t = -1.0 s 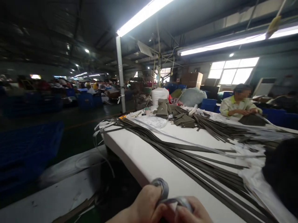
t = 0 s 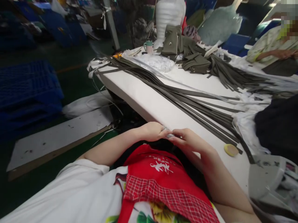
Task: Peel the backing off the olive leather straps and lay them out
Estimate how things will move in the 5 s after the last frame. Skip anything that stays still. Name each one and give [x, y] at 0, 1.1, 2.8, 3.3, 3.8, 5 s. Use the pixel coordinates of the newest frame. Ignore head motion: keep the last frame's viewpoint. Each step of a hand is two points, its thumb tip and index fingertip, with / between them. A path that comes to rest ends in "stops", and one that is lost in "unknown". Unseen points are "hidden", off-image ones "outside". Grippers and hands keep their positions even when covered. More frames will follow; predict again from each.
olive strap in translucent wrap: [167, 133] [167, 128] hidden hidden [167, 147] [162, 151]
small white paper strip: hidden hidden hidden hidden [246, 119] [170, 148]
left hand: [172, 132]/[161, 137] [164, 113]/[171, 127] unknown
right hand: [170, 139]/[169, 140] [171, 128]/[165, 129] [296, 165]/[287, 165] [243, 127]/[247, 126] [250, 117]/[250, 117] [172, 150]/[173, 153]

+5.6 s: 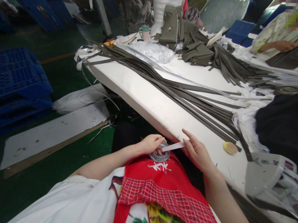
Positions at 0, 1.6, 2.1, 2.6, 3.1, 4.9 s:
olive strap in translucent wrap: [160, 154] [163, 157] [164, 157] [161, 154] [163, 157] [170, 142]
small white paper strip: [173, 147] [171, 148] [170, 147] [169, 143] [169, 147] [185, 143]
left hand: [166, 139]/[166, 144] [172, 152]/[169, 159] [170, 151]/[169, 156] [171, 143]/[166, 150] [170, 150]/[167, 144] [189, 141]/[183, 140]
right hand: [184, 141]/[180, 133] [169, 141]/[168, 148] [171, 141]/[168, 143] [172, 140]/[167, 146] [169, 148]/[170, 148] [263, 210]/[255, 216]

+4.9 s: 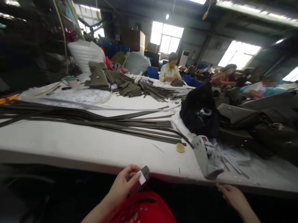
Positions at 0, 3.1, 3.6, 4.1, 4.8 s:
olive strap in translucent wrap: [141, 180] [194, 112] stops
olive strap in translucent wrap: [112, 110] [116, 111] [117, 112] [109, 115] [157, 110]
right hand: [217, 185]/[219, 194] [151, 114]/[152, 111] [152, 114]/[153, 112] [132, 125]/[130, 124] [158, 107]/[152, 114]

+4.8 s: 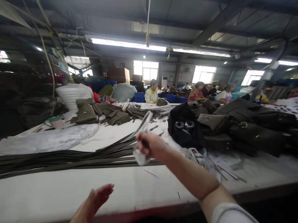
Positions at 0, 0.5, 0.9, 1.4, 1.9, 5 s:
olive strap in translucent wrap: [143, 133] [107, 167] [53, 216] [98, 218] outside [92, 218]

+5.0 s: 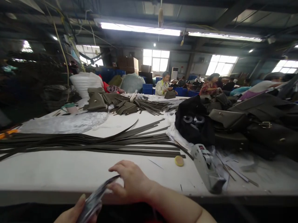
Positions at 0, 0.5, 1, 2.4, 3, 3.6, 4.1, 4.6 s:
olive strap in translucent wrap: [97, 198] [103, 199] [111, 183] outside outside outside outside outside
small white paper strip: [156, 164] [156, 164] [156, 164] [153, 161] outside outside outside [127, 218]
right hand: [107, 191]/[108, 175] [105, 221]/[113, 217] [117, 188]/[112, 207] [154, 167]/[155, 168] outside outside outside [131, 212]/[127, 216]

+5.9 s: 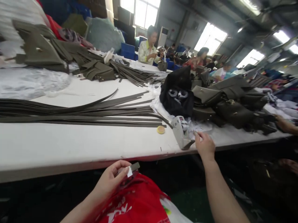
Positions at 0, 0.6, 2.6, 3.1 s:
olive strap in translucent wrap: [128, 175] [146, 161] [130, 146] [185, 92]
small white paper strip: [129, 172] [147, 162] hidden hidden
left hand: [131, 167]/[130, 169] [148, 158]/[146, 160] unknown
right hand: [192, 135]/[191, 136] [193, 146]/[191, 150] [130, 159]/[126, 153] [182, 96]/[185, 94]

